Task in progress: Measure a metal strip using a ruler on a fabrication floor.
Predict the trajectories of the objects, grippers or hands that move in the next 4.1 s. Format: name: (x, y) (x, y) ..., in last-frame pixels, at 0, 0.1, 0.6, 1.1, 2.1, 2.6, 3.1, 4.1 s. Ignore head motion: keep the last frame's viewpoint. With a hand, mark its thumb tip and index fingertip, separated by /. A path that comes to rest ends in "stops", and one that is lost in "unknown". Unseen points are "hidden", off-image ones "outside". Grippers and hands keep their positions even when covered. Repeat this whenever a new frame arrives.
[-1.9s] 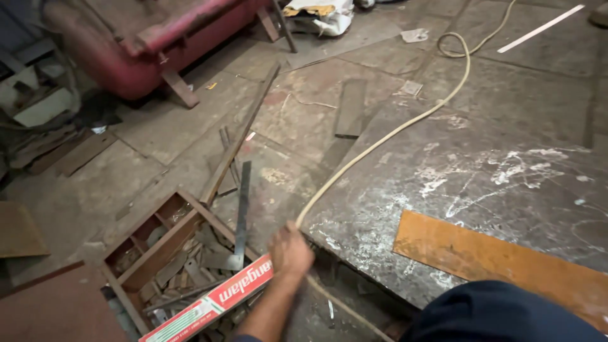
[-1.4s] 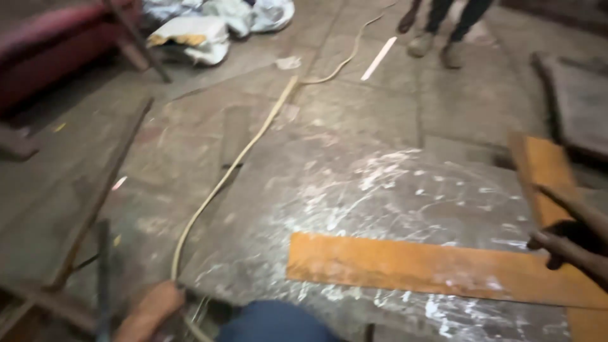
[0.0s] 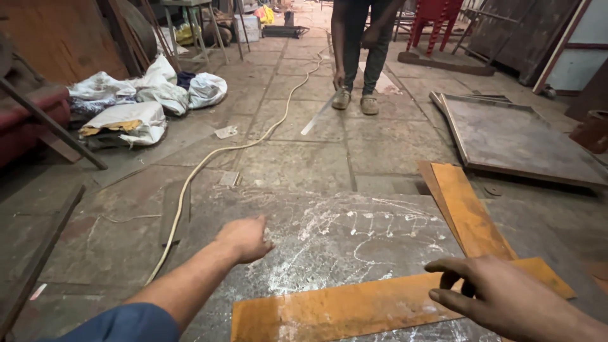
long steel ruler: (321, 112) (321, 112) (321, 112) (322, 217) (327, 209) (305, 222) (316, 237) (316, 295)
left hand: (271, 245)/(260, 223) (271, 246)/(260, 224) (284, 250)/(271, 246) (326, 280)/(315, 274) (308, 261)/(303, 257) (267, 269)/(267, 263) (302, 311)/(287, 294) (214, 335)/(212, 318)
right hand: (433, 295)/(434, 273) (439, 300)/(438, 276) (464, 334)/(451, 294) (460, 332)/(452, 301) outside/(451, 320) outside/(426, 305) outside/(429, 305) unknown

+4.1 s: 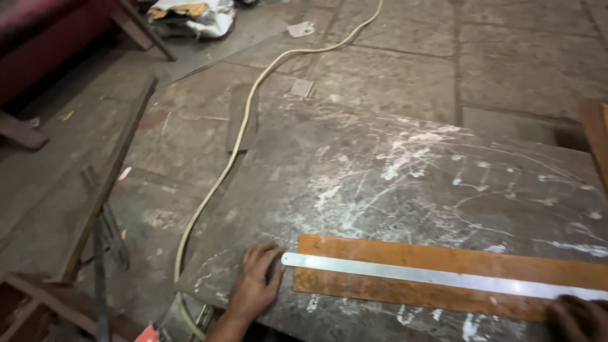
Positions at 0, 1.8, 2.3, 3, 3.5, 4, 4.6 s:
long steel ruler: (447, 278) (413, 267) (418, 268) (429, 269) (461, 270) stops
left hand: (283, 266)/(283, 249) (293, 267)/(294, 254) (279, 267)/(280, 251) (360, 233)/(369, 214) (548, 299)/(546, 280) (534, 306)/(530, 289) (535, 309)/(531, 289)

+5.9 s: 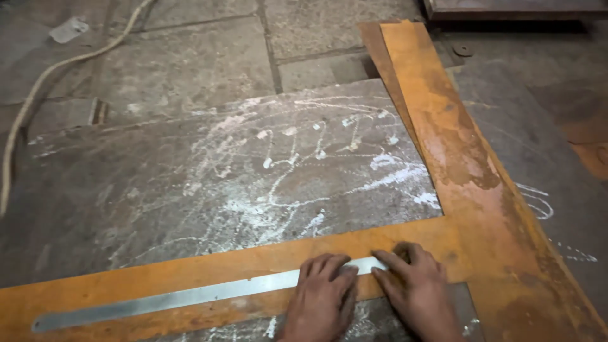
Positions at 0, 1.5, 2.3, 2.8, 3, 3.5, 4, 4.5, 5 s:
long steel ruler: (217, 293) (297, 276) (280, 279) (299, 274) (299, 276) (179, 240) outside outside (42, 258)
rusty orange metal strip: (228, 290) (228, 290) (228, 290) (228, 290) (228, 290) (228, 290) (196, 295) (193, 278) (199, 266)
left hand: (345, 295)/(347, 270) (257, 289)/(258, 272) (256, 293)/(260, 273) (256, 288)/(259, 271) (253, 288)/(257, 269) (181, 255)/(185, 235) outside outside (28, 272)/(40, 243)
right hand: (379, 271)/(384, 255) (472, 262)/(475, 257) (470, 264)/(474, 257) (468, 260)/(476, 260) (469, 261)/(480, 259) (498, 258)/(498, 238) (438, 298)/(434, 258) (391, 296)/(380, 227) (398, 238)/(410, 219)

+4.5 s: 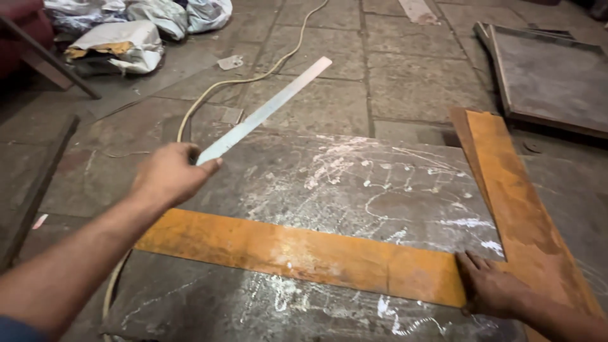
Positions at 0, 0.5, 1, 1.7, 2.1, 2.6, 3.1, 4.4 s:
long steel ruler: (204, 160) (229, 202) (241, 197) (248, 212) (233, 212) (269, 260) (210, 300) (215, 293)
rusty orange metal strip: (299, 254) (305, 246) (322, 229) (297, 199) (305, 183) (319, 188) (333, 181) (344, 180)
left hand: (218, 163)/(197, 155) (217, 209)/(232, 191) (236, 216)/(236, 219) (260, 216)/(256, 221) (242, 219)/(250, 216) (274, 276)/(269, 268) (215, 309)/(216, 284) (332, 293)/(331, 277)
right hand: (466, 309)/(461, 251) (479, 260)/(492, 248) (500, 194)/(513, 186) (491, 219)/(495, 198) (341, 293)/(336, 255) (340, 273)/(350, 273) (380, 266)/(391, 257) (367, 289)/(364, 267)

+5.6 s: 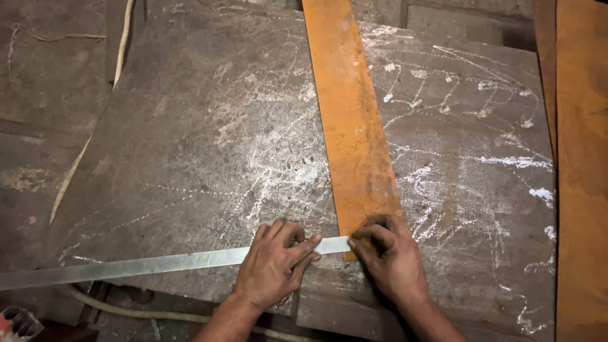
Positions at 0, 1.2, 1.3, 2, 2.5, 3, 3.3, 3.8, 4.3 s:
long steel ruler: (169, 263) (170, 265) (170, 264) (198, 261) (212, 263) (215, 263) (215, 264) (216, 263) (200, 272)
left hand: (314, 262)/(319, 246) (313, 258)/(324, 249) (314, 260)/(325, 248) (305, 260)/(306, 235) (323, 260)/(325, 241) (331, 259)/(333, 239) (331, 258)/(331, 240) (331, 257)/(330, 242) (321, 268)/(320, 252)
right hand: (352, 244)/(358, 236) (367, 246)/(373, 231) (385, 249)/(394, 226) (393, 246)/(411, 227) (404, 242)/(413, 234) (408, 241)/(415, 238) (408, 239)/(415, 236) (407, 246)/(413, 239) (397, 250)/(408, 230)

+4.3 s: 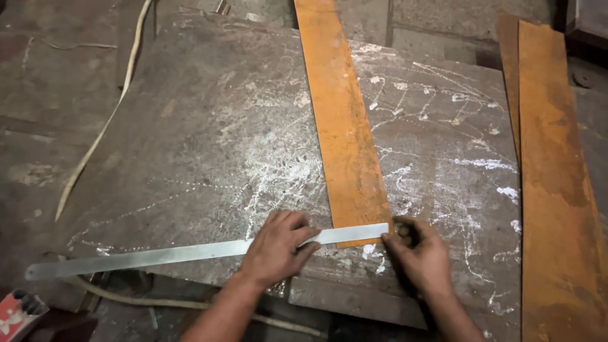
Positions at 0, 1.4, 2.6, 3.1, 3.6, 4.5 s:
long steel ruler: (207, 251) (174, 246) (173, 246) (158, 250) stops
left hand: (318, 250)/(317, 236) (323, 241)/(321, 226) (323, 239)/(321, 227) (323, 237)/(322, 227) stops
right hand: (388, 238)/(398, 222) (345, 229)/(359, 220) (349, 228)/(360, 219) (484, 133)/(489, 121) (548, 71)/(555, 70) (561, 110)/(564, 112)

